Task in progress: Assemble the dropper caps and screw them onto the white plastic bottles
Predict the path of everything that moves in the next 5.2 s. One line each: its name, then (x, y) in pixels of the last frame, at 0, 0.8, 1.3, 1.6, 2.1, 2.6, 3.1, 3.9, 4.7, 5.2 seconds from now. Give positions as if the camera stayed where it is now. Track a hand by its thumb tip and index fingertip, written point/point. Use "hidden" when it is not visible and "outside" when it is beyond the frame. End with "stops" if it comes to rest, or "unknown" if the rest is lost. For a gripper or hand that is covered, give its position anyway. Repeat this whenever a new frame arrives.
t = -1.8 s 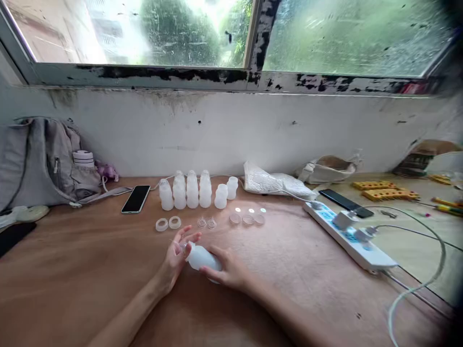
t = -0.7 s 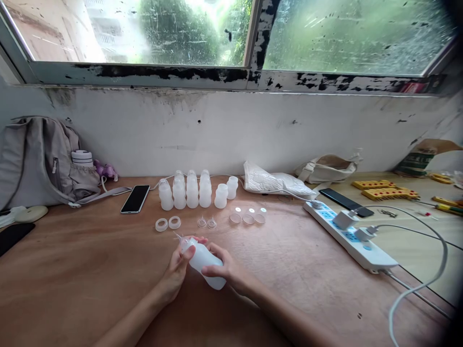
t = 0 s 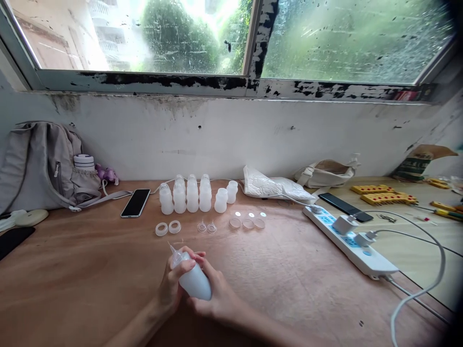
white plastic bottle with dropper tip: (193, 279) (195, 254) (193, 256) (195, 258) (197, 256) (194, 254) (193, 256) (197, 263) (197, 276) (206, 228)
clear dome cap: (235, 221) (235, 221) (235, 221) (231, 219) (238, 220) (223, 236) (221, 247) (225, 259) (223, 269) (231, 227)
left hand: (194, 262)/(193, 262) (192, 243)/(200, 238) (191, 243)/(198, 242) (193, 245)/(199, 247) (199, 250)/(200, 241) (199, 252)/(196, 243) (198, 255)/(194, 249) (201, 261)/(195, 257) (189, 261)/(194, 269) (183, 241)/(181, 229)
right hand: (189, 305)/(186, 264) (217, 243)/(213, 237) (241, 222)/(238, 210) (234, 225)/(234, 209) (236, 219)/(237, 210) (225, 233)/(224, 229) (223, 234)/(224, 244) (223, 236)/(226, 255) (221, 246)/(224, 265) (235, 221)/(228, 222)

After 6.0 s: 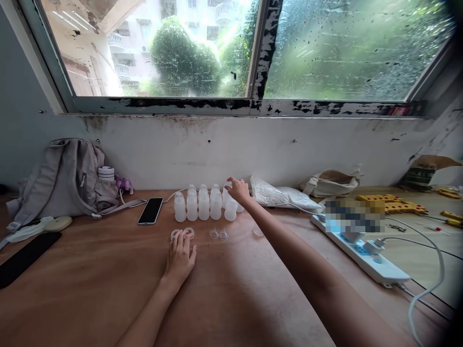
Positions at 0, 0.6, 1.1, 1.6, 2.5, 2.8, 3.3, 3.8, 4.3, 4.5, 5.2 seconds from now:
clear dome cap: (245, 179) (235, 184) (228, 188) stops
white screw collar ring: (188, 232) (188, 232) (198, 245) (204, 251) (217, 252) (223, 250) (223, 252) (223, 253) (223, 257) (223, 255) (223, 260)
clear dropper tip: (223, 234) (223, 234) (223, 234) (226, 247) (225, 254) (224, 250) (222, 251) (223, 253) (223, 255) stops
left hand: (193, 246)/(195, 236) (190, 245)/(190, 231) (202, 252)/(202, 242) (207, 255)/(207, 239) (224, 256)/(221, 244) (224, 256)/(222, 242) (222, 251)/(225, 246) (221, 256)/(223, 252) (221, 250)/(222, 254) stops
right hand: (227, 186)/(227, 182) (226, 190)/(226, 184) (228, 233)/(225, 225) (231, 251)/(225, 244) (233, 265)/(222, 251) (234, 248)/(229, 239) (225, 253)/(223, 248) (227, 256)/(224, 252) (223, 251)/(227, 256) (223, 249)/(224, 254) (223, 252)/(225, 260)

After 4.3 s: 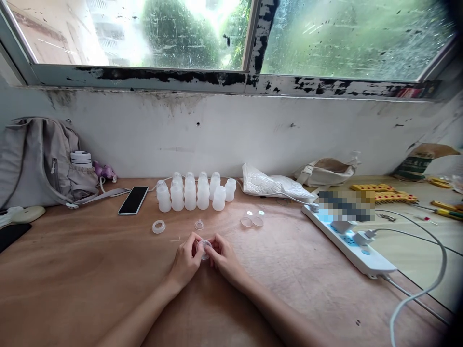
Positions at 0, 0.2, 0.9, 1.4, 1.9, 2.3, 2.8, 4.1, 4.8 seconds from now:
white plastic bottle: (219, 199) (219, 199) (219, 199) (219, 199) (219, 199) (219, 199) (219, 199) (220, 198) (209, 232)
white screw collar ring: (205, 250) (205, 248) (205, 252) (205, 249) (204, 251) (204, 253) (205, 247) (235, 218) (234, 221)
clear dropper tip: (205, 247) (205, 247) (205, 249) (205, 246) (204, 248) (204, 250) (205, 247) (242, 218) (241, 221)
left hand: (203, 243)/(204, 247) (204, 243)/(202, 246) (204, 245)/(201, 249) (203, 244)/(203, 244) (202, 248)/(204, 248) (202, 250)/(203, 250) (205, 252)/(206, 247) (220, 211)/(221, 197) (215, 224)/(218, 220)
right hand: (205, 244)/(208, 249) (204, 242)/(206, 247) (205, 245)/(207, 252) (207, 246)/(205, 247) (206, 249)/(206, 250) (204, 249)/(207, 252) (209, 251)/(208, 249) (243, 216)/(242, 218) (243, 218)/(242, 219)

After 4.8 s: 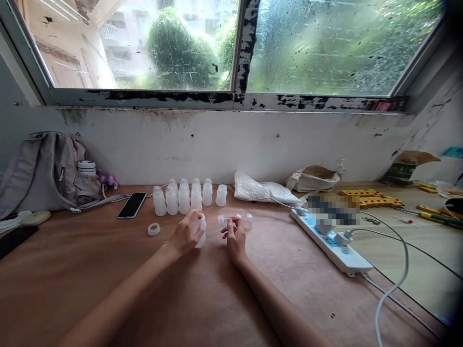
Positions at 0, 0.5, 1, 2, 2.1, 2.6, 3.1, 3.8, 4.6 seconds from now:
white plastic bottle: (199, 232) (202, 240) (187, 242) (182, 245) (184, 244) (189, 240) (194, 243) (205, 247) (193, 238)
white screw collar ring: (221, 222) (212, 228) (203, 234) (199, 235) (200, 235) (204, 235) (205, 235) (214, 241) (204, 232)
clear dropper tip: (227, 222) (217, 227) (209, 231) (205, 232) (206, 233) (210, 233) (211, 230) stops
left hand: (202, 223)/(205, 220) (209, 247)/(204, 234) (192, 240)/(193, 234) (187, 233)/(193, 243) (189, 234)/(193, 242) (192, 247)/(192, 231) (203, 252)/(199, 236) (199, 255)/(205, 236) (196, 246)/(193, 229)
right hand: (229, 219)/(229, 220) (220, 225)/(220, 226) (212, 227)/(211, 228) (209, 230)/(207, 229) (209, 229)/(209, 232) (212, 225)/(215, 237) (206, 232)/(204, 224) (209, 230)/(209, 227) (231, 221)/(231, 216)

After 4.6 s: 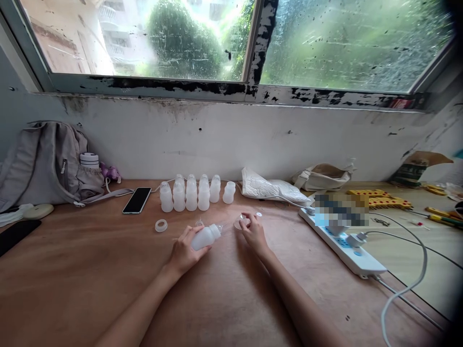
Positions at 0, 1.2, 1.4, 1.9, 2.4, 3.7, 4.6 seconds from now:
white plastic bottle: (205, 238) (204, 249) (205, 252) (206, 253) (207, 257) (229, 210) (216, 198)
clear dome cap: (239, 224) (230, 246) (230, 251) (228, 251) (228, 254) (240, 202) (217, 185)
white screw collar ring: (215, 231) (220, 246) (221, 250) (222, 252) (222, 255) (236, 204) (217, 189)
clear dropper tip: (221, 228) (227, 246) (227, 250) (227, 252) (227, 255) hidden hidden
left hand: (208, 246)/(204, 228) (207, 257)/(208, 240) (209, 262)/(210, 244) (210, 263)/(210, 244) (210, 267)/(210, 249) (197, 241)/(201, 225) (172, 225)/(171, 214)
right hand: (241, 220)/(241, 214) (231, 219)/(220, 230) (228, 222)/(214, 236) (224, 227)/(214, 235) (221, 231)/(211, 239) (224, 215)/(232, 207) (219, 208)/(218, 207)

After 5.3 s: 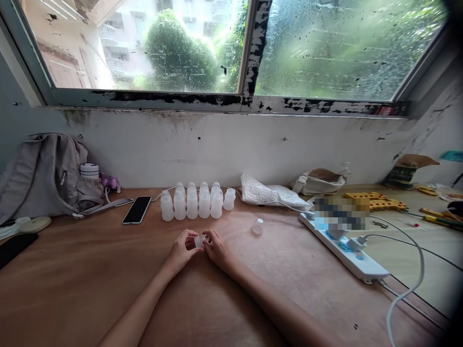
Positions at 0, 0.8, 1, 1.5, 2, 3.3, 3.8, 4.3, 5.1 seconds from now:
white screw collar ring: (198, 241) (209, 232) (209, 231) (208, 236) stops
clear dropper tip: (206, 239) (212, 232) (209, 231) (208, 235) stops
left hand: (203, 250)/(197, 238) (210, 238)/(208, 225) (208, 236)/(209, 226) (206, 235)/(209, 233) (205, 237)/(207, 237) (205, 240)/(208, 233) (208, 233)/(207, 231) (207, 232)/(204, 237) (207, 233)/(207, 234)
right hand: (206, 243)/(201, 237) (219, 233)/(220, 227) (213, 231)/(214, 225) (211, 233)/(210, 234) (210, 237)/(209, 236) (210, 239)/(208, 232) (211, 233)/(210, 232) stops

